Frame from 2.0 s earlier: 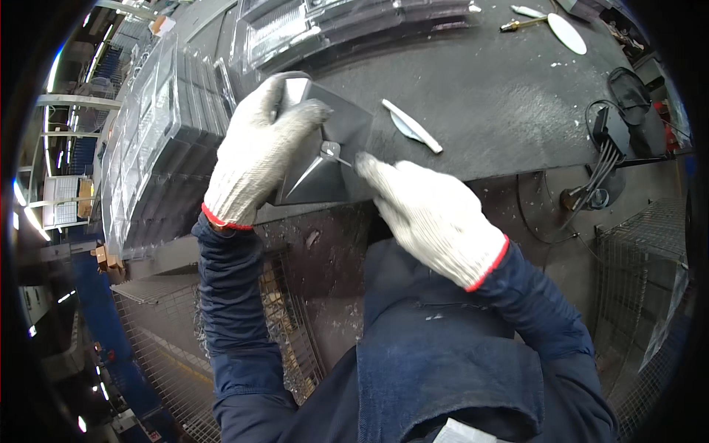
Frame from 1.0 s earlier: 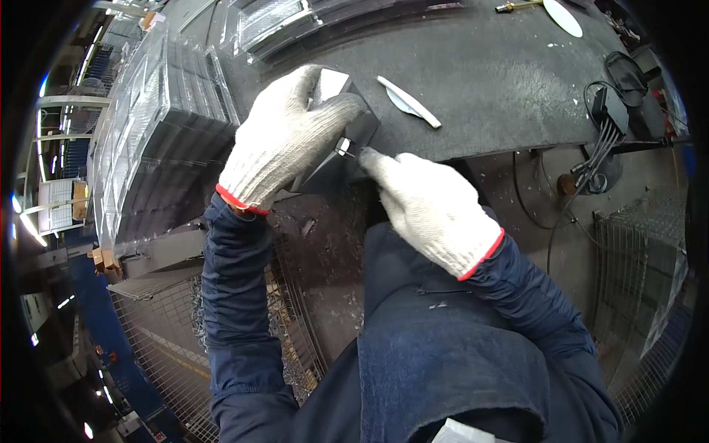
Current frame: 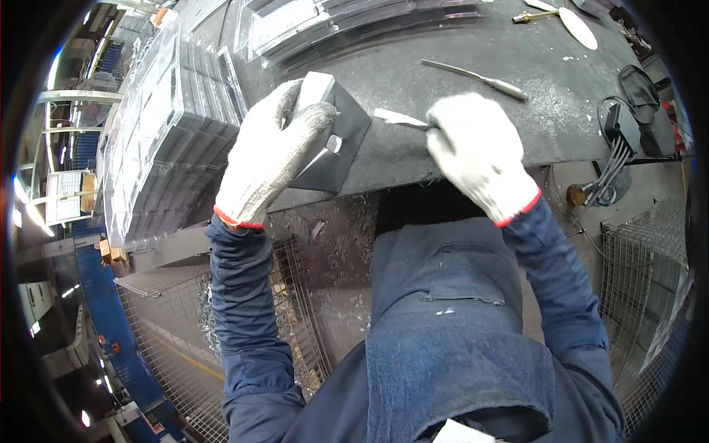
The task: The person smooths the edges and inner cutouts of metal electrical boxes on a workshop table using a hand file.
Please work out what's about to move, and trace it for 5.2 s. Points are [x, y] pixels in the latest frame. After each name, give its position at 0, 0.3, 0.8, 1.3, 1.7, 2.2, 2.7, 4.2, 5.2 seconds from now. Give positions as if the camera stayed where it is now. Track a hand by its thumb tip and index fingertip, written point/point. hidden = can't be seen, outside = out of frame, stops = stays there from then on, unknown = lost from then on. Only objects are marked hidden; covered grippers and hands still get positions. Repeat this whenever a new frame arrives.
square metal box with center cutout: [330, 135] [333, 133] [340, 118] [354, 123] [331, 123] [314, 137] [316, 112] [331, 116] [363, 98]
white wrapped deburring blade: [412, 121] [366, 158] [351, 143] [372, 158] [358, 150] [343, 175] [354, 117] [355, 136] [367, 132]
left hand: [326, 112]/[318, 91] [333, 113]/[325, 94] [344, 112]/[334, 89] [358, 135]/[339, 96] [315, 143]/[285, 99] [296, 165]/[262, 121] [314, 153]/[292, 128] [331, 145]/[279, 105] [382, 102]/[354, 67]
right hand: [436, 131]/[434, 122] [396, 177]/[390, 158] [366, 162]/[374, 155] [382, 160]/[387, 156] [374, 168]/[378, 157] [358, 187]/[363, 182] [370, 127]/[368, 113] [364, 158]/[362, 141] [377, 142]/[381, 126]

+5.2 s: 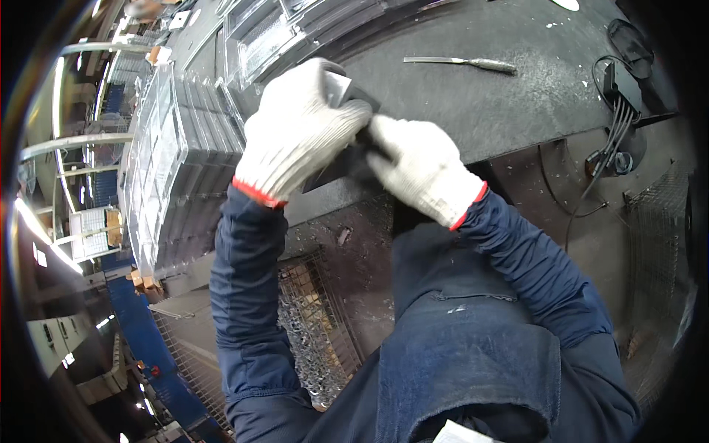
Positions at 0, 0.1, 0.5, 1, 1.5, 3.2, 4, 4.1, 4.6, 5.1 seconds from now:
square metal box with center cutout: [346, 111] [345, 98] [324, 124] [316, 133] [308, 129] [350, 137] [362, 164] [362, 162] stops
white wrapped deburring blade: [352, 144] [353, 144] [356, 142] [341, 168] [331, 152] [381, 163] [405, 175] [398, 169] [370, 154] [397, 145]
left hand: [363, 111]/[333, 82] [356, 112]/[328, 71] [325, 143]/[288, 101] [316, 149]/[278, 110] [299, 138]/[259, 126] [354, 168]/[297, 130] [335, 123]/[344, 122] [336, 122]/[344, 120] [343, 118]/[353, 115] [343, 115]/[352, 115]
right hand: [369, 149]/[370, 134] [372, 133]/[371, 120] [368, 159]/[362, 145] [355, 176]/[351, 159] [345, 173]/[343, 154] [403, 168]/[401, 159] [426, 184]/[411, 170] [421, 181]/[402, 166] [401, 160]/[391, 150] [429, 142]/[396, 135]

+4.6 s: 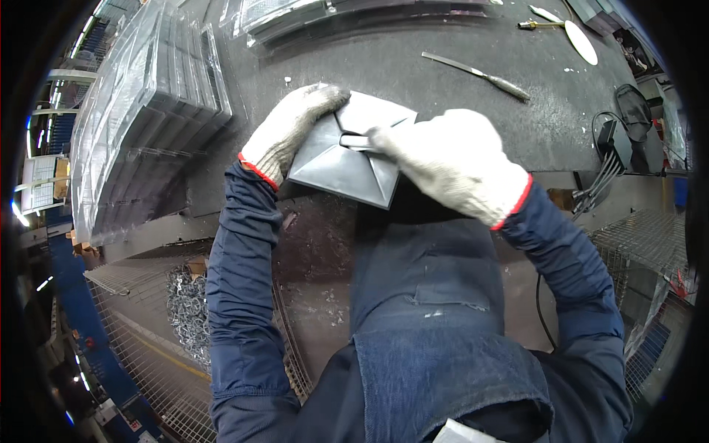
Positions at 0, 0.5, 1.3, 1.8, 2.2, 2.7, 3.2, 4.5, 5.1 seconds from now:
square metal box with center cutout: [353, 147] [353, 146] [350, 142] [343, 106] [364, 78] [349, 107] [349, 117] [290, 97] [54, 138]
white wrapped deburring blade: [366, 142] [395, 138] [427, 127] [390, 122] [388, 104] [379, 132] [381, 154] [444, 112] [447, 115]
left hand: [341, 96]/[349, 96] [341, 92]/[348, 95] [339, 87]/[343, 96] [312, 121]/[294, 93] [365, 93]/[366, 50] [332, 112]/[301, 104] [324, 129]/[297, 119] [273, 117]/[251, 92] [67, 143]/[65, 138]
right hand: [399, 156]/[389, 142] [428, 144]/[398, 128] [457, 145]/[430, 125] [420, 144]/[404, 117] [401, 128]/[387, 101] [391, 162]/[390, 122] [393, 189]/[393, 152] [465, 146]/[460, 119] [463, 140]/[458, 113]

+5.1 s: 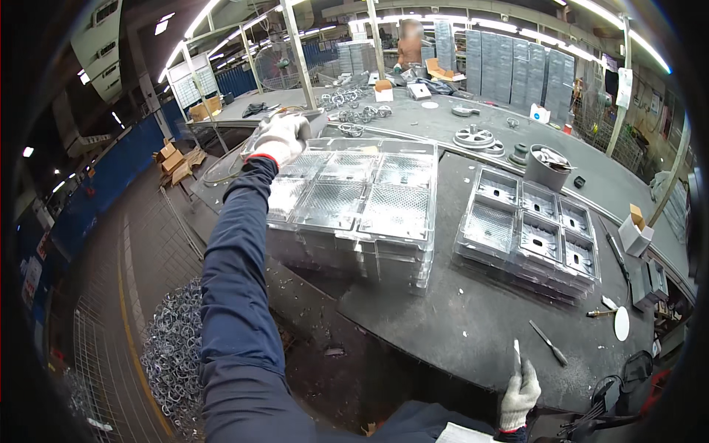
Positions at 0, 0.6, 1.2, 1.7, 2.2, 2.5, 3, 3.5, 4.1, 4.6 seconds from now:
square metal box with center cutout: [297, 123] [302, 150] hidden hidden hidden hidden hidden hidden hidden hidden
metal hand file: [548, 342] [548, 342] [548, 342] [548, 342] [548, 342] [548, 342] [545, 339] [494, 383] [476, 361] [473, 356]
white wrapped deburring blade: [517, 359] [519, 360] [511, 358] [501, 354] [518, 336] [520, 347] stops
square metal box with center cutout: [538, 240] [538, 240] [538, 240] [538, 240] [531, 294] [489, 349] [479, 344] [490, 342] stops
left hand: [300, 143]/[302, 137] [302, 164]/[305, 162] [454, 184]/[454, 169] [518, 217]/[506, 204] [498, 246]/[511, 232] [477, 325]/[491, 313] [462, 339]/[468, 289] [482, 340]/[483, 296] [485, 343]/[490, 299] [489, 340]/[492, 300]
right hand: [518, 377]/[524, 360] [517, 378]/[526, 362] [504, 377]/[517, 359] [492, 379]/[511, 357] [508, 358]/[524, 336] [475, 377]/[494, 356] [537, 355]/[547, 344] [510, 400]/[515, 383] [484, 385]/[489, 366] [481, 383]/[484, 362]

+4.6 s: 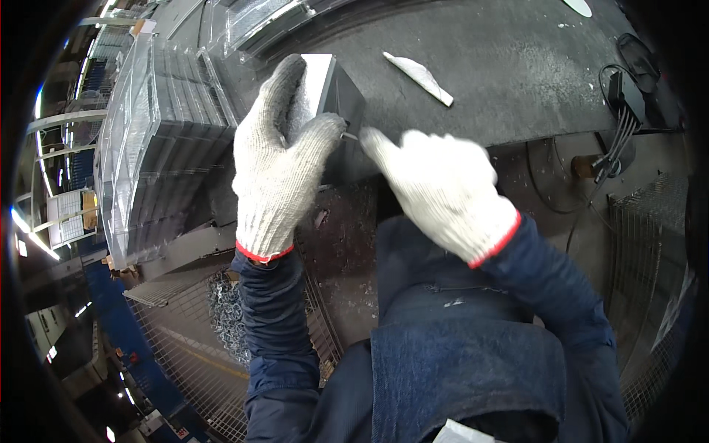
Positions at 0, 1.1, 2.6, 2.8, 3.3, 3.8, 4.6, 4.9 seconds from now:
metal hand file: [361, 140] [361, 139] [413, 175] [398, 164] [374, 161] [399, 150] [469, 56] [469, 56]
white wrapped deburring blade: [419, 78] [419, 78] [419, 78] [419, 78] [419, 78] [419, 78] [399, 130] [353, 110]
square metal box with center cutout: [329, 116] [320, 115] [322, 124] [317, 120] [323, 124] [317, 122] [320, 98] [332, 90]
left hand: [326, 116]/[291, 66] [326, 118]/[291, 67] [324, 159]/[272, 126] [323, 156]/[267, 128] [330, 157]/[271, 130] [332, 163]/[263, 137] [301, 89]/[277, 66] [317, 88]/[291, 61]
right hand: [402, 166]/[374, 138] [390, 159]/[384, 145] [440, 196]/[418, 163] [423, 187]/[404, 157] [397, 186]/[381, 153] [431, 166]/[416, 139] [424, 142]/[410, 115] [373, 123]/[365, 106]

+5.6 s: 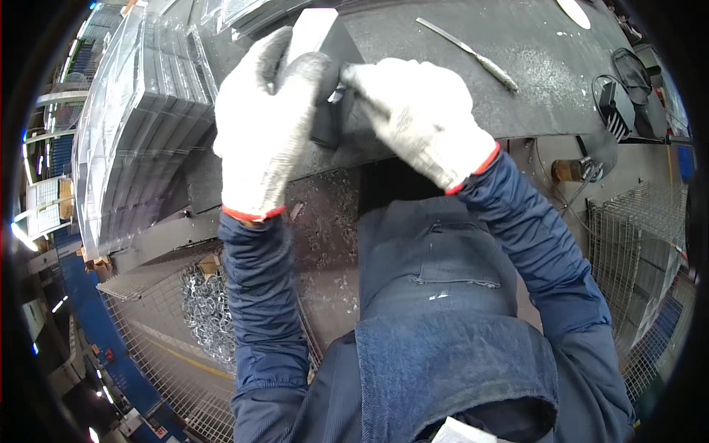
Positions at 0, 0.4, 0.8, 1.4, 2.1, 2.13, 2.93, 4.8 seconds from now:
white wrapped deburring blade: [341, 91] [334, 109] [312, 164] [305, 173] [287, 184] [285, 166] [345, 50] [341, 148]
square metal box with center cutout: [327, 72] [305, 91] [265, 129] [261, 134] [250, 143] [252, 140] [270, 116] [310, 125]
left hand: [320, 59]/[288, 38] [286, 95]/[254, 83] [230, 159]/[217, 150] [233, 172]/[219, 160] [219, 184]/[219, 176] [220, 180]/[221, 173] [238, 120]/[229, 118] [278, 85]/[271, 70]
right hand: [363, 102]/[362, 90] [345, 139]/[336, 116] [321, 181]/[316, 154] [322, 192]/[320, 169] [310, 207]/[302, 181] [309, 190]/[300, 164] [356, 85]/[356, 66] [360, 168]/[344, 142]

